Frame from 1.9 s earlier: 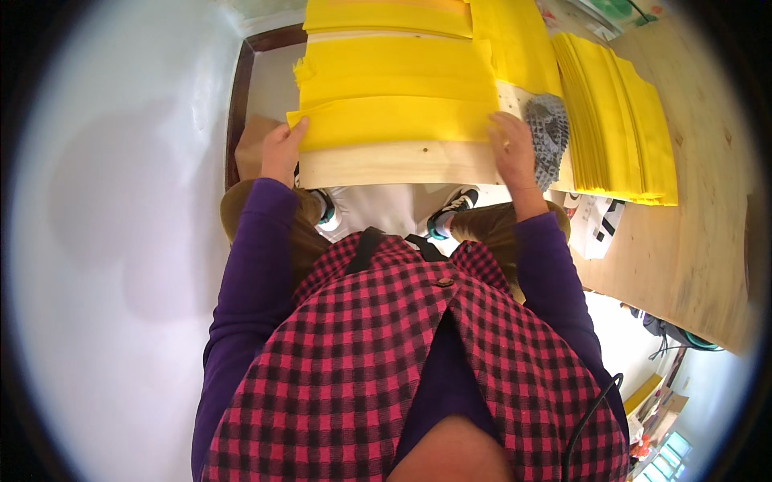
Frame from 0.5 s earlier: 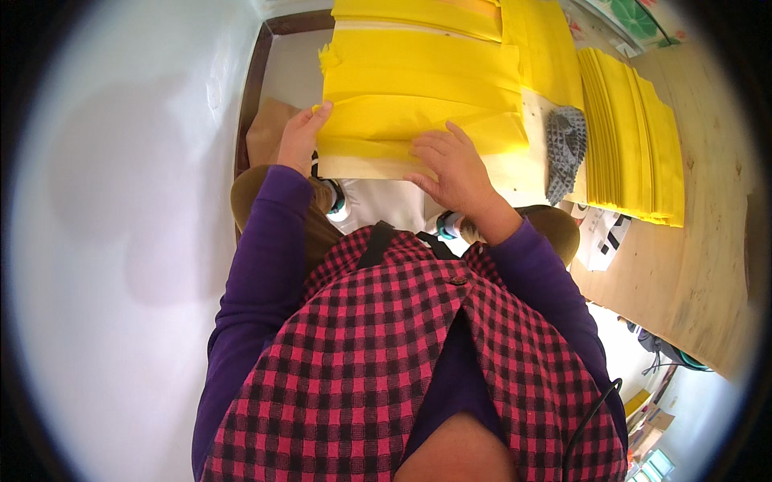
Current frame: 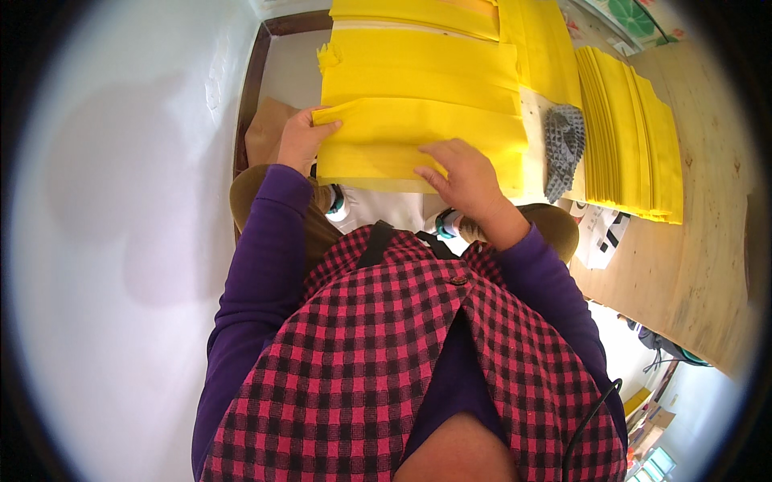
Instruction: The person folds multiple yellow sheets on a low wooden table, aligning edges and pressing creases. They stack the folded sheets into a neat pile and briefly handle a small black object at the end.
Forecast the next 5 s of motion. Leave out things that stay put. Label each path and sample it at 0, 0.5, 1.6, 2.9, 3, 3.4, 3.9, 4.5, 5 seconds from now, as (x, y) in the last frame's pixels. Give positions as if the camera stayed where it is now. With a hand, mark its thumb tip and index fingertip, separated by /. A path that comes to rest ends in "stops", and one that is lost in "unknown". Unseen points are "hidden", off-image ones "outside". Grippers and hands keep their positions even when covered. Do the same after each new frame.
flat yellow sheet with dark spots: (410, 166) (424, 157) stops
left hand: (339, 122)/(336, 111) (341, 121)/(337, 106) (333, 159)/(329, 118) (325, 100)/(322, 96) (324, 101)/(319, 92) (323, 102)/(310, 86) (422, 139)/(421, 105) (374, 113)/(356, 84) (349, 112)/(335, 78)
right hand: (420, 170)/(426, 152) (418, 151)/(423, 126) (513, 184)/(517, 141) (510, 117)/(515, 110) (510, 117)/(519, 109) (509, 120)/(522, 106) (487, 120)/(497, 93) (475, 125)/(499, 101) unknown

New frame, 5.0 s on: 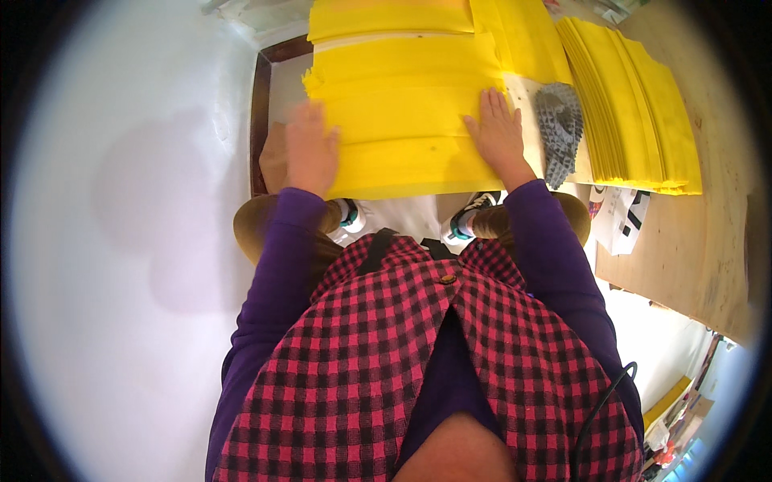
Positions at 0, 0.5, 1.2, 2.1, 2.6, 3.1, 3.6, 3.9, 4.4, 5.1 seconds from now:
folded yellow sheet with frayed end: (407, 88) (407, 86) (406, 83) (407, 90) (410, 125) (411, 127) (414, 129) (414, 129) (414, 126) (414, 153)
left hand: (337, 128)/(320, 99) (327, 143)/(327, 134) (318, 132)/(325, 132) (298, 124)/(303, 117) (305, 161)/(319, 160) (308, 101)/(318, 105) (322, 95)/(325, 86) (328, 103)/(332, 88) (323, 105)/(322, 93) (300, 147)/(316, 139)

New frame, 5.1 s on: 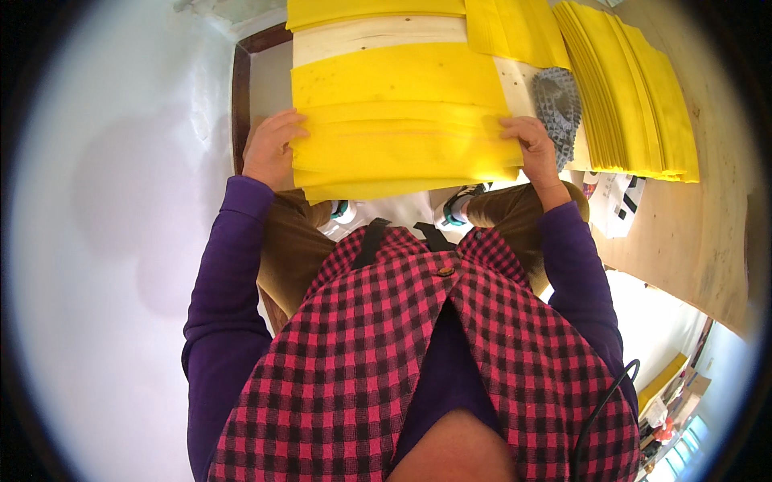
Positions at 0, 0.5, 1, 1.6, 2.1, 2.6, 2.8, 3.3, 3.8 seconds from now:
left hand: (284, 143)/(301, 133) (347, 118)/(343, 87) unknown
right hand: (514, 137)/(506, 133) (518, 136)/(507, 134) (501, 125)/(490, 112) (430, 145)/(449, 106) (414, 149)/(432, 107) (419, 138)/(445, 97) (431, 135)/(457, 98) (474, 128)/(490, 100) (465, 120)/(473, 105)

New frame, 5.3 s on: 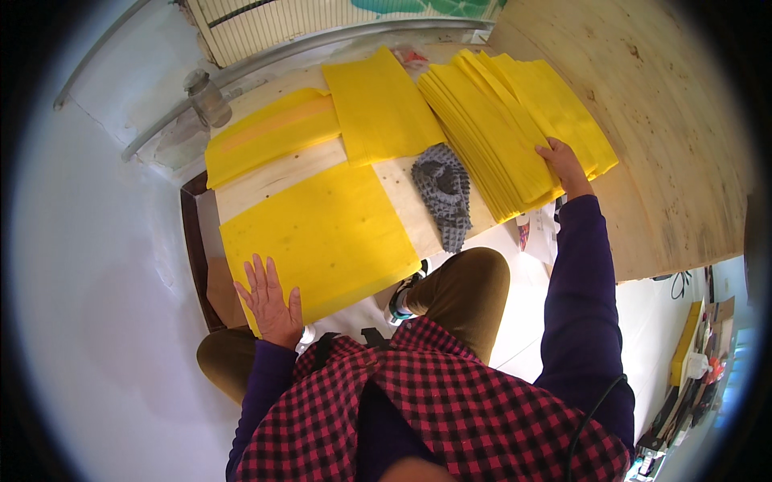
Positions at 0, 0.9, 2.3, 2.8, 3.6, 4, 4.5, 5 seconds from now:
folded yellow sheet with frayed end: (507, 127) (505, 126) (500, 130) (518, 123) (415, 209) (358, 239) (358, 238) (366, 235)
right hand: (537, 146)/(533, 142) (527, 146)/(531, 129) (526, 151)/(531, 144) (528, 138)/(535, 137) (477, 223)/(481, 214) (393, 235)/(393, 221) (401, 243)/(397, 215) (370, 256)/(378, 215)

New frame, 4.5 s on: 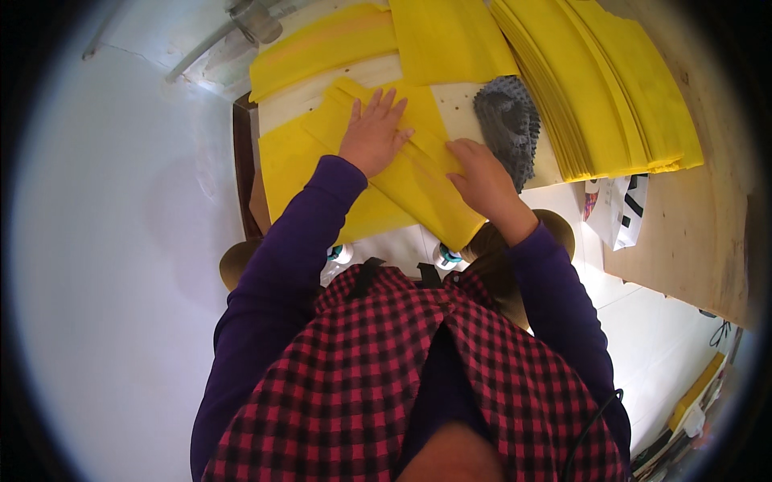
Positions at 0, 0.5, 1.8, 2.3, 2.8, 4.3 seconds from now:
folded yellow sheet with frayed end: (401, 163) (411, 161) (411, 161) (411, 161) (411, 161) (427, 156)
right hand: (451, 177)/(451, 145) (415, 185)/(430, 141) (593, 149)/(607, 125) (579, 94)/(594, 75) (581, 98)/(591, 75) (511, 177)/(521, 169)

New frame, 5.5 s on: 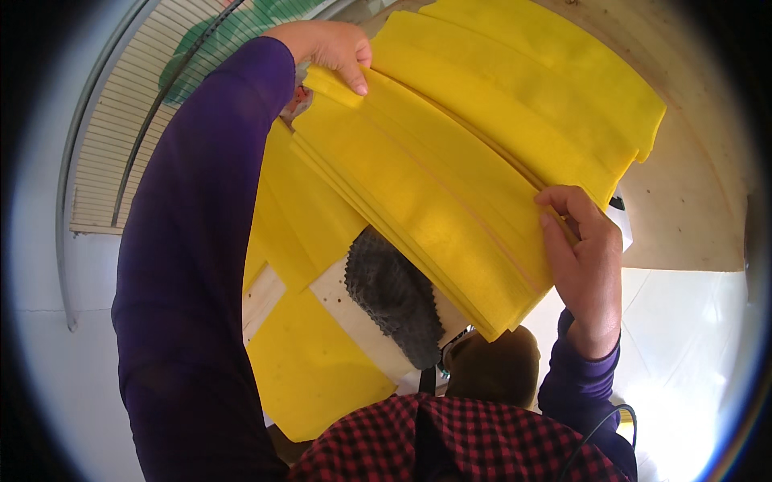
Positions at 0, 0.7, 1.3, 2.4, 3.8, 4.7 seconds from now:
left hand: (357, 95)/(355, 79) (340, 83)/(356, 52) (365, 121)/(368, 85) (374, 138)/(373, 99) (395, 159)/(390, 113) (406, 134)/(400, 103)
right hand: (553, 218)/(548, 201) (555, 231)/(550, 210) (538, 260)/(554, 213) (442, 265)/(465, 191) (501, 298)/(528, 224) (492, 274)/(510, 212)

